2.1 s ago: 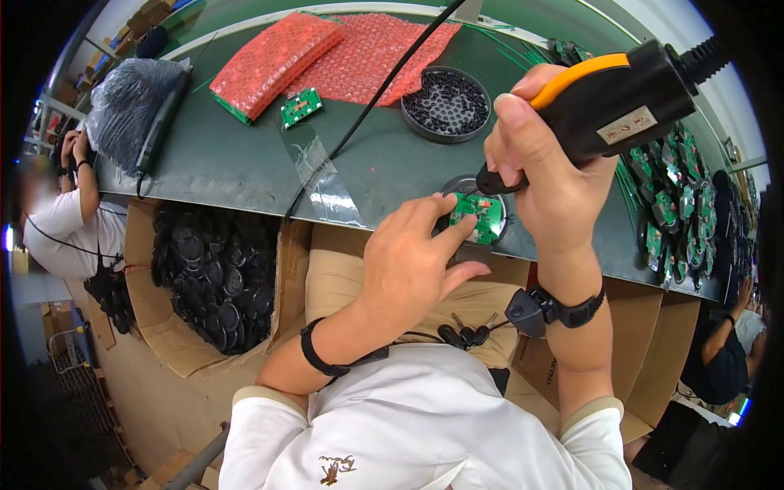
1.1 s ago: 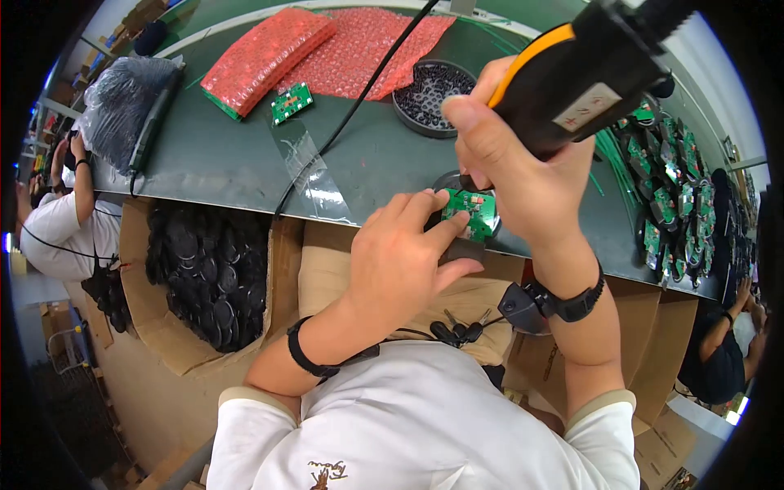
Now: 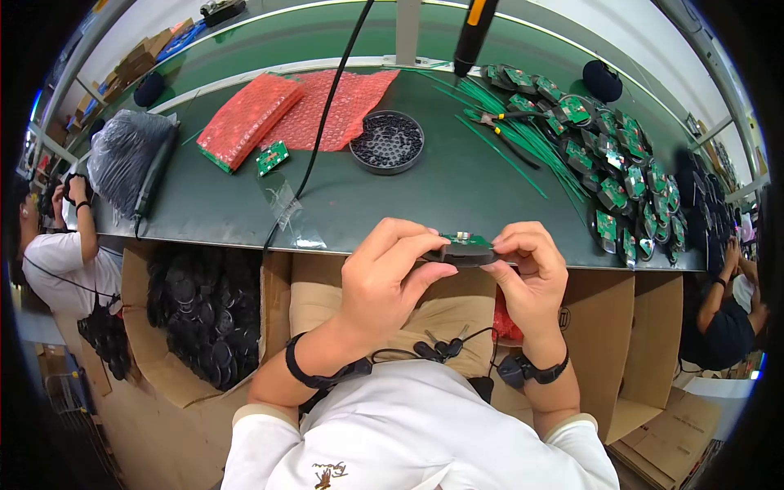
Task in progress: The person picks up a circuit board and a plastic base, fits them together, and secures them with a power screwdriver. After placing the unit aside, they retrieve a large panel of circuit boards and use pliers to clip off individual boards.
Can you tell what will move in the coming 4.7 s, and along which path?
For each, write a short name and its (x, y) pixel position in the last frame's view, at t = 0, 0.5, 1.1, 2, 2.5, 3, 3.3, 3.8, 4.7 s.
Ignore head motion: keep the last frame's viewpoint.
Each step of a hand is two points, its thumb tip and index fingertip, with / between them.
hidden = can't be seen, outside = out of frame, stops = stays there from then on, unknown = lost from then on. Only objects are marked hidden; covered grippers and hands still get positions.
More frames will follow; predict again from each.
round base with green circuit board: (466, 249) (668, 251) (676, 240) (680, 249) hidden hidden hidden hidden hidden
left hand: (447, 266)/(439, 239) (396, 220)/(397, 204) (406, 229)/(408, 215) unknown
right hand: (483, 260)/(497, 245) (678, 246)/(682, 251) (679, 249)/(683, 244) (687, 241)/(689, 238) (580, 232)/(582, 232) (490, 237)/(485, 239) (491, 236)/(486, 238) (483, 230)/(478, 233) (269, 168)/(272, 163)

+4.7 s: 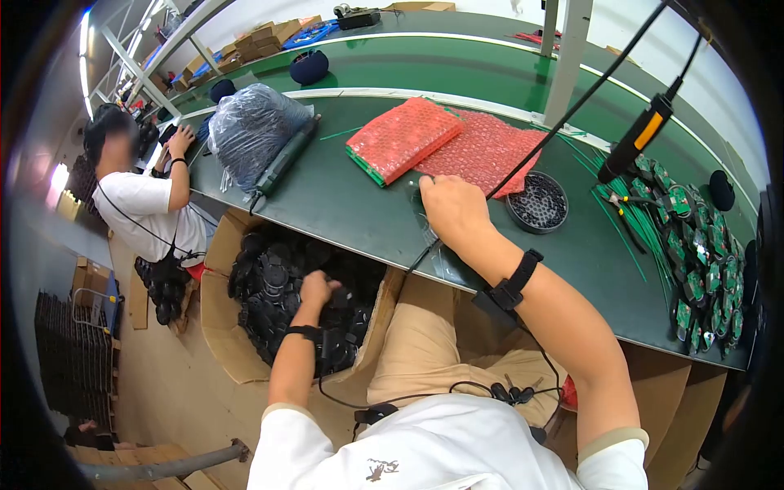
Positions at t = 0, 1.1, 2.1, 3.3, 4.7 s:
small green circuit board: (423, 183) (593, 284) (559, 277) (533, 273) (547, 272)
round black plastic base: (338, 295) (531, 274) (530, 262) (533, 278) (547, 283)
left hand: (338, 285)/(325, 281) (515, 256)/(519, 232) (549, 294)/(548, 272) (514, 303)/(527, 265) (526, 281)/(542, 266)
right hand: (430, 196)/(432, 191) (609, 284)/(597, 278) (561, 302)/(573, 267) (553, 278)/(549, 260) (551, 290)/(553, 270)

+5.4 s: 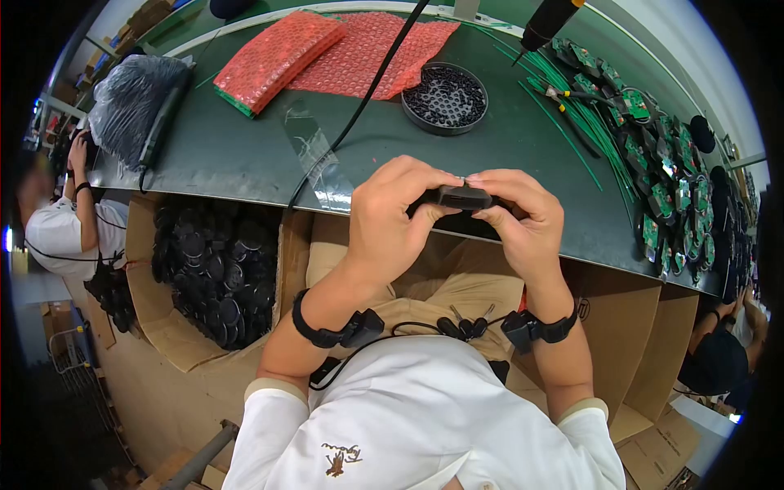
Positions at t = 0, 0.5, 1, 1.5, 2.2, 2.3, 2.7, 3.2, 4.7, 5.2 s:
black and orange power screwdriver: (551, 17) (551, 17) (551, 17) (551, 17) (551, 17) (551, 17) (629, 78) (624, 82) (577, 70) (553, 69)
left hand: (447, 202)/(451, 180) (453, 212)/(449, 186) (454, 206)/(461, 177) (463, 243)/(465, 197) (440, 131)/(438, 121) (439, 114)/(436, 108) (435, 107)/(431, 107) (437, 93)/(437, 84) (460, 222)/(452, 179) (466, 241)/(458, 193)
right hand: (474, 208)/(475, 186) (474, 209)/(474, 189) (488, 203)/(484, 180) (497, 199)/(491, 169) (605, 137)/(611, 126) (645, 100)/(659, 87) (614, 73)/(594, 48) (626, 102)/(575, 33) (494, 51)/(499, 39) (467, 58)/(477, 43)

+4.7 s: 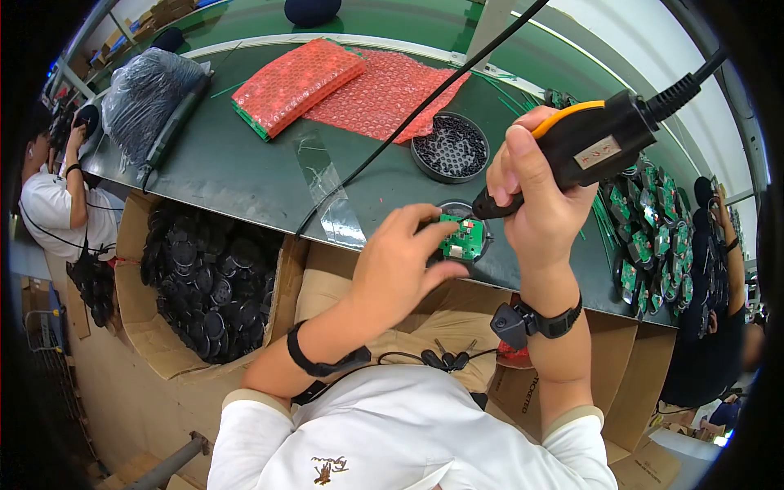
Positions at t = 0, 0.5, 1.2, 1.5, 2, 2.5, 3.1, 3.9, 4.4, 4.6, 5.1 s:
black and orange power screwdriver: (576, 149) (556, 147) (534, 144) (538, 137) (612, 102) stops
small green circuit board: (462, 238) (461, 236) (461, 237) (462, 236) (466, 246) (582, 264) (672, 293) hidden hidden hidden hidden
round black plastic base: (461, 235) (460, 235) (459, 237) (460, 235) (465, 245) (575, 266) (670, 296) hidden hidden hidden hidden
left hand: (456, 265)/(454, 227) (460, 282)/(457, 239) (457, 281)/(455, 241) (457, 281)/(452, 241) (456, 295)/(461, 229) (475, 259)/(489, 222) (448, 230)/(455, 214) (273, 211)/(269, 200) (229, 295)/(235, 289) (228, 292)/(230, 288) (253, 302)/(248, 300)
right hand: (512, 128)/(516, 116) (488, 130)/(497, 117) (452, 142)/(472, 135) (464, 130)/(475, 122) (592, 206)/(610, 181) (605, 291)/(607, 285) (687, 280)/(686, 282) (548, 244)/(547, 242) stops

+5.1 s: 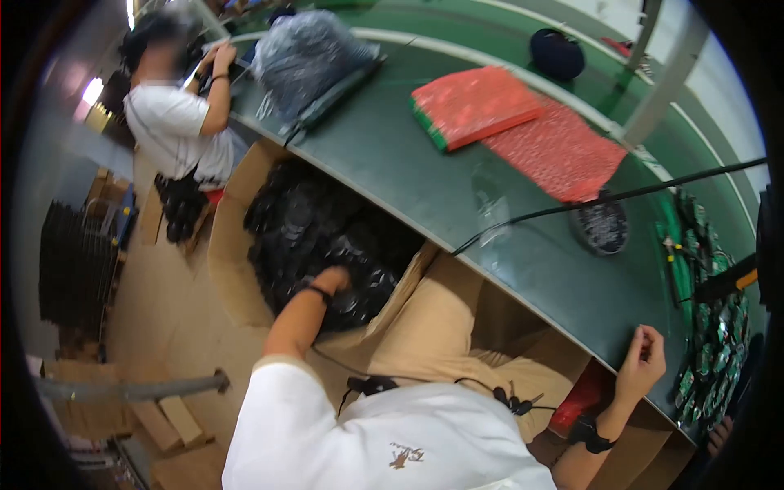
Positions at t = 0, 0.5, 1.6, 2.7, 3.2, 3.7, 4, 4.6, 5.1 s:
round black plastic base: (344, 282) (325, 251) (383, 152) stops
red bubble wrap pack of boards: (475, 105) (475, 105) (473, 67) (400, 49) (404, 66) stops
large green circuit board panel: hidden hidden hidden (434, 77) (447, 48) (408, 1) (610, 352) (579, 345) (553, 336)
left hand: (348, 285)/(343, 281) (323, 230)/(317, 236) (445, 55)/(434, 49) (374, 41)/(360, 34) (429, 71)/(417, 65) (351, 35)/(365, 23) (515, 361)/(553, 362) (499, 332)/(518, 310) (508, 350)/(526, 336)
right hand: (642, 330)/(643, 328) (642, 332)/(643, 331) (642, 335)/(646, 335) (642, 335)/(645, 334) (642, 335)/(646, 335) (647, 341)/(649, 342) (637, 408)/(604, 396) (625, 378)/(612, 372) (670, 275)/(681, 277)

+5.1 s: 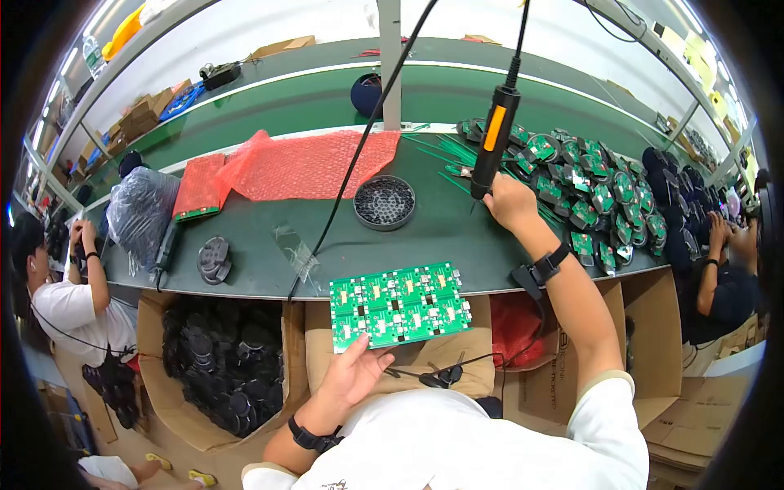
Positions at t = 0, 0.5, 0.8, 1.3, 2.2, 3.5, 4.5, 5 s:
large green circuit board panel: (398, 306) (396, 306) (403, 306) (391, 304) (392, 279) (396, 289) (403, 312) (404, 314)
black and yellow cutting pliers: (480, 176) (556, 146) (517, 180) (520, 278) (473, 343) (463, 334) (462, 336) (461, 313)
left hand: (365, 337)/(372, 319) (380, 336)/(386, 315) (385, 336)/(393, 317) (389, 329)/(395, 310) (373, 283)/(384, 272) (386, 305)/(376, 274) (369, 299)/(384, 284) (371, 307)/(381, 288)
right hand: (484, 191)/(495, 184) (579, 155)/(561, 146) (535, 187)/(517, 187) (513, 295)/(507, 285) (456, 362)/(456, 349) (447, 352)/(444, 344) (451, 347)/(438, 342) (450, 325)/(442, 323)

